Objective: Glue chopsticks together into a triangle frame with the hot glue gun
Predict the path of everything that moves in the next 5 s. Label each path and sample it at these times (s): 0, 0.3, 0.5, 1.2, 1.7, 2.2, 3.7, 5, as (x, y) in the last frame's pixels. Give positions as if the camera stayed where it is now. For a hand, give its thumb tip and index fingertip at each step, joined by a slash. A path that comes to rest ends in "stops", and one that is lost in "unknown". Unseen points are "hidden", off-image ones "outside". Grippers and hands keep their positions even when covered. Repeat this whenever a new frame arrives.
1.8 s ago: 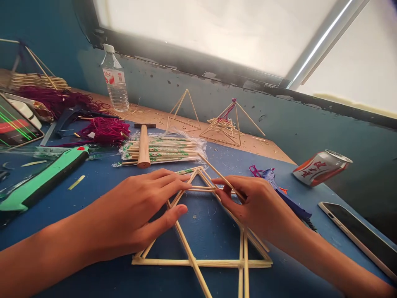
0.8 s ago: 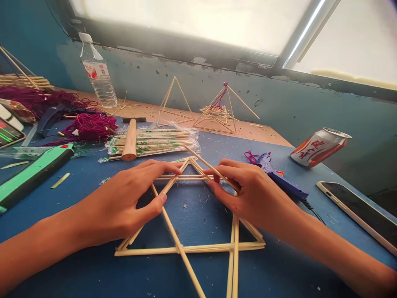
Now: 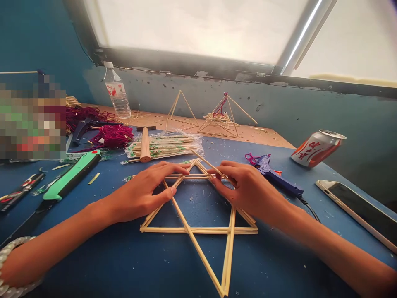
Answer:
six-pointed chopstick star frame: (200, 207) (200, 207) (200, 207) (200, 207) (200, 207) (200, 207) (200, 207) (159, 230)
wooden chopstick: (220, 173) (219, 173) (220, 173) (221, 173) (222, 171) (231, 160) hidden (261, 209)
wooden chopstick: (195, 175) (197, 175) (197, 176) (198, 176) (198, 175) (197, 175) (180, 174) (193, 179)
left hand: (176, 187)/(189, 176) (179, 188)/(190, 175) (179, 188)/(190, 174) (176, 186)/(190, 181) (176, 183)/(189, 180) (172, 179)/(182, 178) (166, 177)/(173, 182) (200, 226)/(202, 212)
right hand: (213, 178)/(213, 185) (214, 180)/(210, 183) (214, 179)/(211, 184) (214, 179)/(213, 184) (216, 176)/(214, 181) (223, 165)/(221, 171) (202, 164)/(209, 171) (243, 186)/(255, 197)

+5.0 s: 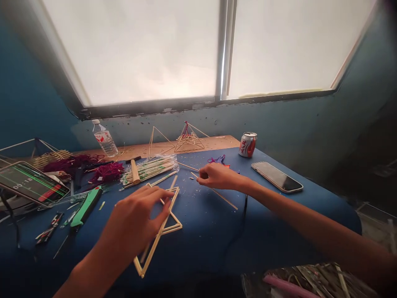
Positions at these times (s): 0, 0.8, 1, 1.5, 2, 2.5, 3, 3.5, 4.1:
six-pointed chopstick star frame: (155, 225) (134, 223) stops
wooden chopstick: (214, 191) (219, 199) stops
wooden chopstick: (172, 185) (194, 195) (193, 193) (195, 195) (195, 195) (195, 195) (195, 195) hidden hidden
blue hot glue gun: (222, 165) (222, 165) (222, 165) (217, 161) (228, 161) (235, 162) (244, 164) (242, 167) (230, 163)
small tangle of magenta yarn: (215, 161) (215, 161) (215, 161) (215, 161) (221, 162) (224, 166) (229, 172) (222, 170) (212, 166)
left hand: (169, 201)/(172, 197) (194, 205)/(199, 194) (191, 203)/(197, 193) (195, 205)/(195, 184) (204, 204)/(198, 185) (210, 201)/(204, 186) (209, 175)/(209, 170) (216, 165)/(219, 164) (211, 167)/(212, 166)
right hand: (199, 180)/(207, 184) (202, 188)/(213, 191) (205, 192)/(213, 192) (221, 165)/(223, 162) (230, 164)/(230, 163) unknown

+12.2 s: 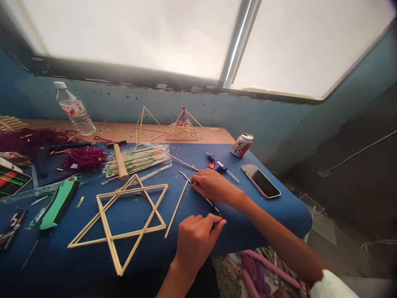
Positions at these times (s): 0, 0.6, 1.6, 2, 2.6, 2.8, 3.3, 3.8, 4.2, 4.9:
left hand: (220, 221)/(220, 224) (214, 219)/(220, 218) (213, 223)/(218, 222) (214, 220)/(216, 217) (206, 208)/(206, 206) stops
right hand: (193, 186)/(193, 187) (186, 158)/(183, 164) (188, 162)/(190, 161) (202, 161)/(202, 157) (210, 162)/(213, 153) (212, 161)/(213, 149) (231, 154)/(238, 138) (228, 154)/(230, 134) (221, 159)/(223, 144) (218, 161)/(216, 150)

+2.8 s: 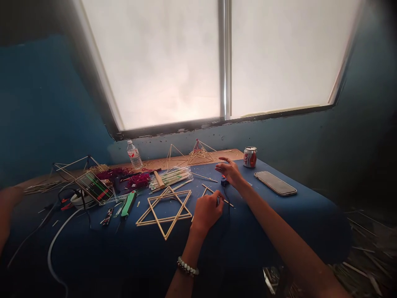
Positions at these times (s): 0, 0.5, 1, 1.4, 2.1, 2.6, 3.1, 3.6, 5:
right hand: (219, 164)/(220, 158) (229, 155)/(234, 146) (226, 155)/(229, 145) (225, 161)/(226, 152) (224, 164)/(221, 157) (225, 165)/(220, 164) (210, 178)/(210, 176) (209, 168)/(209, 167) (211, 178)/(208, 179)

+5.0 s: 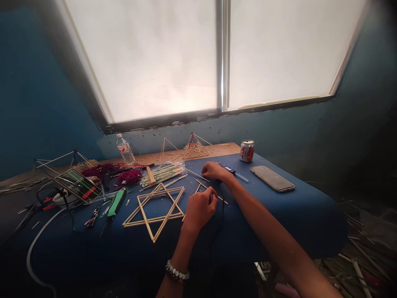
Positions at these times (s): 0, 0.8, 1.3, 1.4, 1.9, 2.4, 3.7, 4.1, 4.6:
left hand: (213, 196)/(216, 199) (213, 195)/(216, 199) (213, 195)/(216, 199) (213, 195)/(215, 199) (212, 195)/(215, 199) (212, 195)/(215, 199) (212, 196)/(215, 199) (214, 197)/(216, 199) (218, 204)/(222, 205)
right hand: (205, 175)/(202, 176) (204, 158)/(203, 157) (218, 146)/(221, 140) (222, 144)/(225, 137) (225, 143)/(225, 135) (230, 140)/(229, 133) (219, 142)/(225, 133) (220, 144)/(222, 138) (216, 149)/(212, 147)

